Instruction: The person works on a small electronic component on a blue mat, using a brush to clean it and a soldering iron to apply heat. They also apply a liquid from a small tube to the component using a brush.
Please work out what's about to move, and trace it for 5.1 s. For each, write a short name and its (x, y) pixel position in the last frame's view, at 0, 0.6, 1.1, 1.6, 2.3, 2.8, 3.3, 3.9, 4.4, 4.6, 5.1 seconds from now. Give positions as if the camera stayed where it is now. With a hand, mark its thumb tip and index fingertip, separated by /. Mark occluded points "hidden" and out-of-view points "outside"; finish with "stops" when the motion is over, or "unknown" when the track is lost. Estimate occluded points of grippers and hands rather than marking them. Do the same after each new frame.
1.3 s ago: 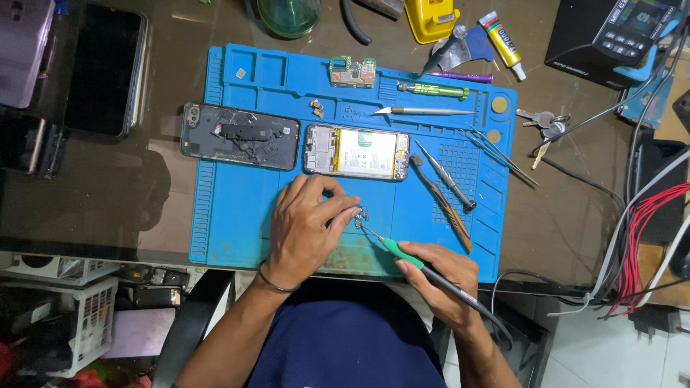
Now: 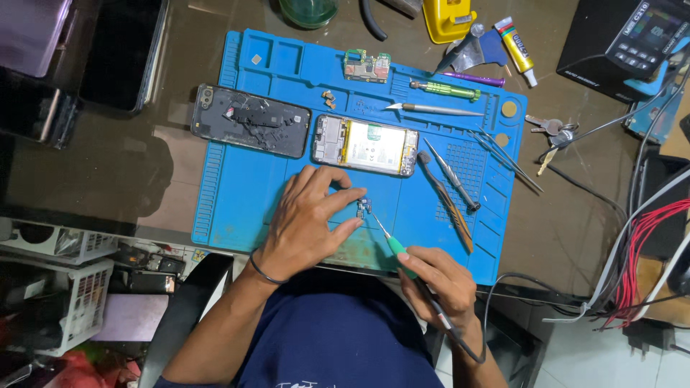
soldering iron with green grip: (403, 260) (392, 258) (390, 254) (391, 252) (392, 252) (415, 247) (421, 241) outside outside outside outside
left hand: (360, 225)/(364, 193) (354, 212)/(367, 195) (355, 212)/(366, 195) (354, 212)/(366, 194) (356, 213)/(364, 193) (359, 214)/(364, 195) (356, 213)/(362, 195) (362, 210)/(366, 194) stops
right hand: (401, 270)/(401, 256) (396, 269)/(392, 258) (394, 269)/(389, 257) (394, 267)/(388, 255) (395, 267)/(392, 255) (409, 263)/(413, 251) (413, 258)/(420, 241) outside outside outside outside

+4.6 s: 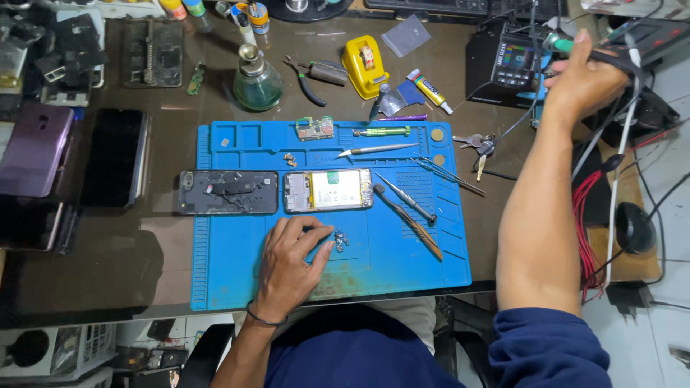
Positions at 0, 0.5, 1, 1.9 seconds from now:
left hand: (333, 243)/(332, 228) (333, 243)/(333, 229) (330, 241)/(330, 226) (298, 257)/(304, 241)
right hand: (585, 33)/(564, 60) (576, 60)/(583, 60) (572, 64)/(576, 63) (286, 22)/(263, 5)

